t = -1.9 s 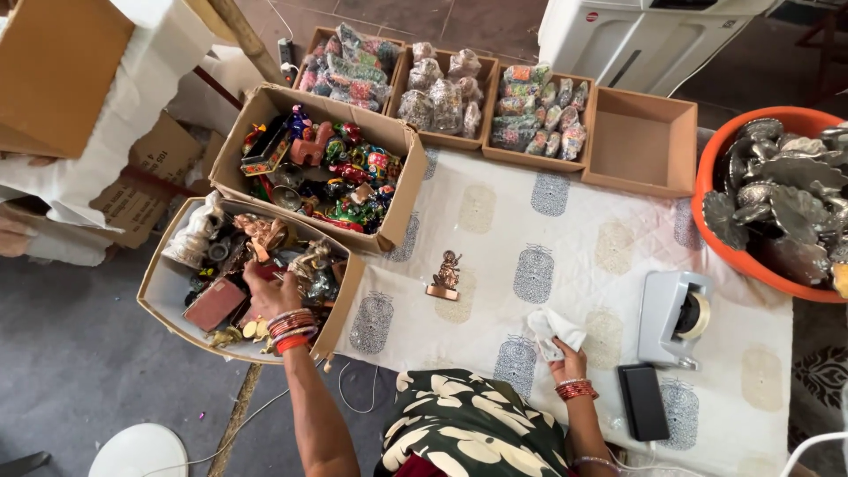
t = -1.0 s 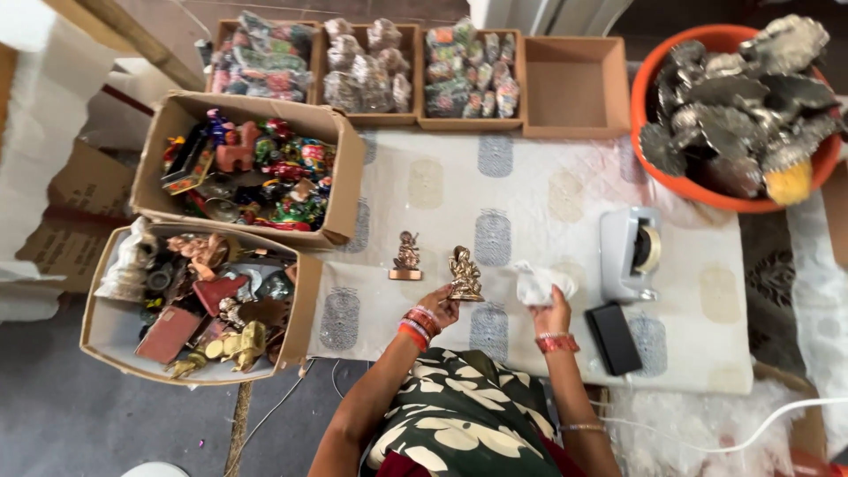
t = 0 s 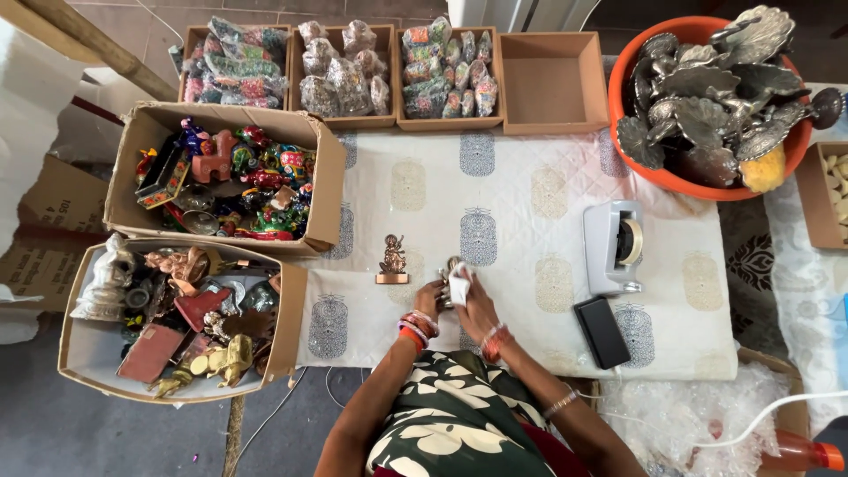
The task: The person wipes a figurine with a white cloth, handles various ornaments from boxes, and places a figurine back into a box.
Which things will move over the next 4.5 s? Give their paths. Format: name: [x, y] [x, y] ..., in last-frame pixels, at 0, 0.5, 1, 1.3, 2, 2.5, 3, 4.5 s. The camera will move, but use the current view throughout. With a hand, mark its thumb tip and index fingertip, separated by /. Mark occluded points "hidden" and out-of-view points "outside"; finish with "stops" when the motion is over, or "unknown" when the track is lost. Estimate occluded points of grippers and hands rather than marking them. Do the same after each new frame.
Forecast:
brass deity figurine: [449, 282] [462, 283] [449, 224] [460, 231] [462, 227] [450, 214] [463, 273] [450, 255]
white cloth: [458, 285] [480, 272] [466, 260] [486, 239] [484, 254] [461, 274] [477, 241] [468, 224]
left hand: [439, 284]/[445, 277] [456, 277]/[458, 274] [443, 237]/[449, 226] [456, 242]/[465, 233] [452, 238]/[456, 217] [439, 225]/[448, 212] [441, 234]/[468, 246] [426, 228]/[449, 221]
right hand: [457, 297]/[459, 273] [474, 281]/[469, 286] [458, 276]/[468, 240] [473, 256]/[487, 216] [476, 279]/[489, 238] [471, 313]/[475, 271] [487, 264]/[481, 230] [471, 273]/[477, 234]

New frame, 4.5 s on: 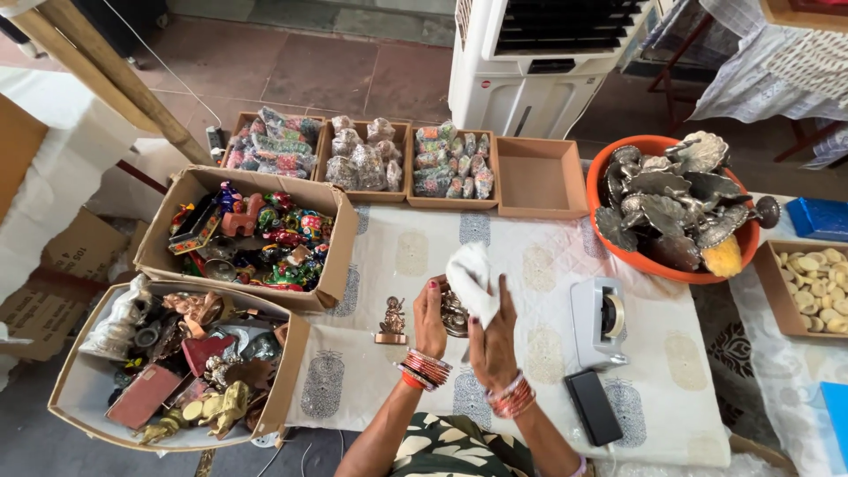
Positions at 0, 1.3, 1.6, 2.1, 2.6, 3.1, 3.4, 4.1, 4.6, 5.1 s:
brass deity figurine: [453, 310] [466, 303] [459, 285] [470, 292] [442, 292] [443, 296] [430, 290] [435, 294] [443, 303] [447, 304]
white cloth: [472, 281] [449, 301] [455, 316] [449, 320] [471, 315] [478, 300] [454, 309] stops
left hand: [434, 282]/[454, 280] [418, 291]/[439, 284] [402, 286]/[444, 284] [415, 304]/[457, 293] [409, 288]/[439, 288] [445, 305]/[439, 279] [431, 301]/[439, 287] [433, 302]/[432, 284] [435, 304]/[434, 286] [437, 302]/[441, 287]
right hand: [473, 325]/[479, 291] [462, 326]/[463, 281] [468, 347]/[465, 305] [453, 340]/[456, 310] [472, 341]/[472, 316] [468, 321]/[473, 298] [449, 332]/[461, 299] [456, 330]/[461, 306] [474, 323]/[472, 309] [474, 321]/[465, 314]

